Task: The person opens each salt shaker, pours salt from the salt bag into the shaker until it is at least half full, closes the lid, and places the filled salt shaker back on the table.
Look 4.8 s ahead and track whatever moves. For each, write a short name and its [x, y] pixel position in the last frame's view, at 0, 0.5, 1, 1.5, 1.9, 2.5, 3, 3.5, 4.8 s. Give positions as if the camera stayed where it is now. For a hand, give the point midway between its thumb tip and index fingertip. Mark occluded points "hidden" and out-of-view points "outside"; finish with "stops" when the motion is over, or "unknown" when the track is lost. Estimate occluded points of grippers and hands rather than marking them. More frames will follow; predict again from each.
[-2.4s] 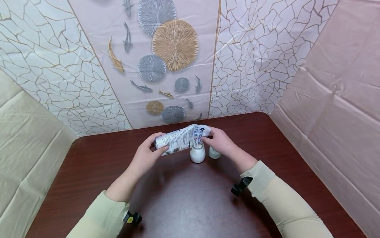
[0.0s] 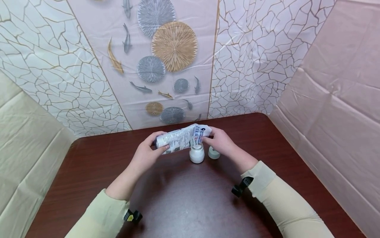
white printed salt bag: [180, 138] [179, 140] [177, 140] [175, 141] [172, 143] [169, 145] [164, 148] stops
left hand: [172, 140] [169, 143] [166, 144] [165, 149] [165, 151] [165, 154] [164, 155] [164, 155] [156, 158]
right hand: [205, 135] [204, 134] [201, 133] [198, 132] [191, 131] [180, 132] [170, 134] [165, 136] [173, 138]

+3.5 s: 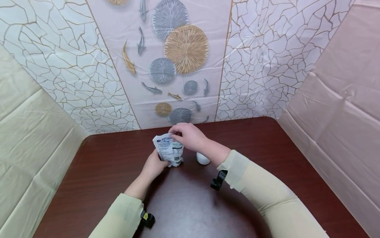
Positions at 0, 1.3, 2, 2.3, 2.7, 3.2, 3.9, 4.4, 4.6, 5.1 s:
left hand: [172, 155] [164, 157] [162, 162] [170, 163] [186, 164] [199, 160] [204, 156] [205, 153] [206, 152] [208, 151]
right hand: [174, 136] [181, 138] [203, 136] [210, 139] [217, 147] [221, 152] stops

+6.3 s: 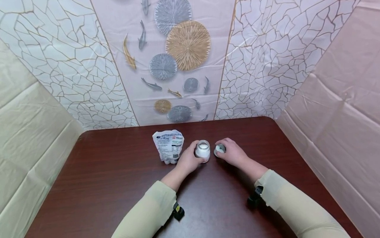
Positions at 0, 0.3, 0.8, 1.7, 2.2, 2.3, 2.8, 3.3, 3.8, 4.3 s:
pale green shaker lid: [220, 149] [219, 147] [218, 138] [205, 142] stops
right hand: [219, 148] [219, 144] [218, 135] [205, 139] stops

